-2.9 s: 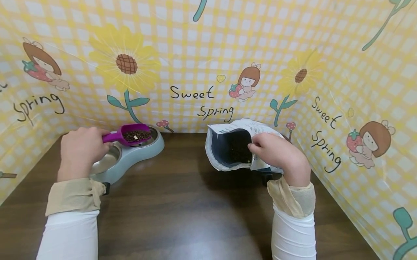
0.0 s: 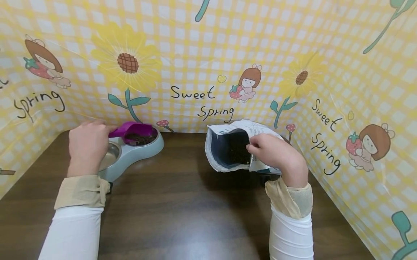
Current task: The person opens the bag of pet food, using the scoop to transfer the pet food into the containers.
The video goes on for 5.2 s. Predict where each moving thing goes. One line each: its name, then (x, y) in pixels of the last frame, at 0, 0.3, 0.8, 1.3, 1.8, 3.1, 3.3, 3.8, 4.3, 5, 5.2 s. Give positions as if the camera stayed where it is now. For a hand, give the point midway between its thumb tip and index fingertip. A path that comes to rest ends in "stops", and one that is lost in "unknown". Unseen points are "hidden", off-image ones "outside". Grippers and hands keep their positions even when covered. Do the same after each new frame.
purple plastic scoop: (132, 132) (131, 131) (130, 127) (128, 128) (127, 129) (137, 126) (143, 129) (162, 141) (181, 149) (213, 148) (218, 149)
left hand: (106, 128) (106, 128) (104, 123) (100, 125) (100, 130) (109, 132) (115, 134) (133, 145) (153, 151) (186, 149) (193, 150)

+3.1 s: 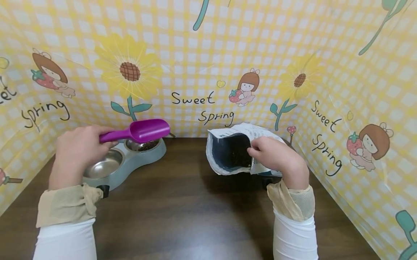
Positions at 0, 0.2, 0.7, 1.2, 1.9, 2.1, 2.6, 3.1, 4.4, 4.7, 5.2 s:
purple plastic scoop: (139, 132) (145, 135) (164, 146) (183, 153) (214, 152) (219, 152) (223, 156) (224, 157) stops
left hand: (112, 139) (118, 140) (136, 150) (155, 156) (188, 153) (194, 154) (204, 155) (206, 155) (208, 161) stops

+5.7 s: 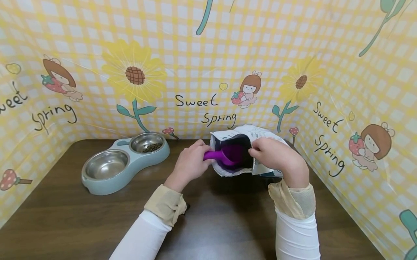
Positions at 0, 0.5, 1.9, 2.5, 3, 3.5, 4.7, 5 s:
purple plastic scoop: (225, 155) (222, 151) (221, 152) (218, 153) (218, 154) (214, 152) (189, 147) (184, 143)
left hand: (207, 157) (201, 156) (197, 156) (193, 157) (191, 157) (186, 157) (162, 153) (157, 150)

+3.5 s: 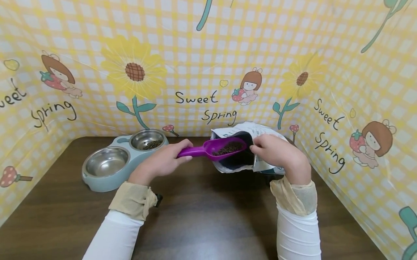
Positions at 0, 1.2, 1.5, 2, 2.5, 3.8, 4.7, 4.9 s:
purple plastic scoop: (214, 149) (189, 144) (184, 140) (180, 139) (171, 135) (136, 136) (133, 140) (134, 140)
left hand: (187, 154) (163, 150) (158, 147) (154, 146) (146, 145) (112, 146) (108, 148) (108, 146)

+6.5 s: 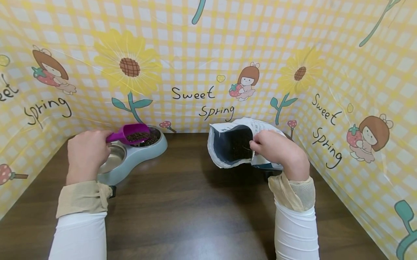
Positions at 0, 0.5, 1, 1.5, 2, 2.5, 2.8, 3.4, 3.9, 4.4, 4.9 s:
purple plastic scoop: (131, 134) (131, 134) (132, 134) (133, 134) (133, 133) (133, 129) (133, 127) (132, 127) (135, 126) (156, 124) (179, 146)
left hand: (102, 141) (105, 139) (107, 134) (109, 131) (109, 131) (109, 128) (108, 125) (106, 126) (105, 130) (127, 131) (149, 147)

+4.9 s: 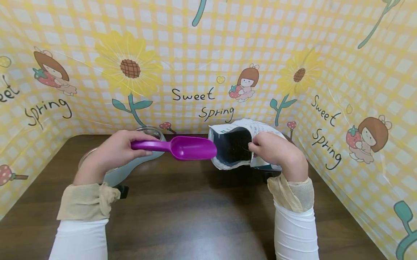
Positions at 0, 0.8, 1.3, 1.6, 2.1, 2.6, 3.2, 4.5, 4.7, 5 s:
purple plastic scoop: (179, 147) (209, 145) (219, 146) (221, 149) (221, 152) (221, 154) (224, 154) (222, 152) (220, 150) (216, 148)
left hand: (149, 148) (185, 147) (196, 150) (197, 152) (207, 152) (205, 155) (206, 156) (199, 157) (195, 156) (191, 155)

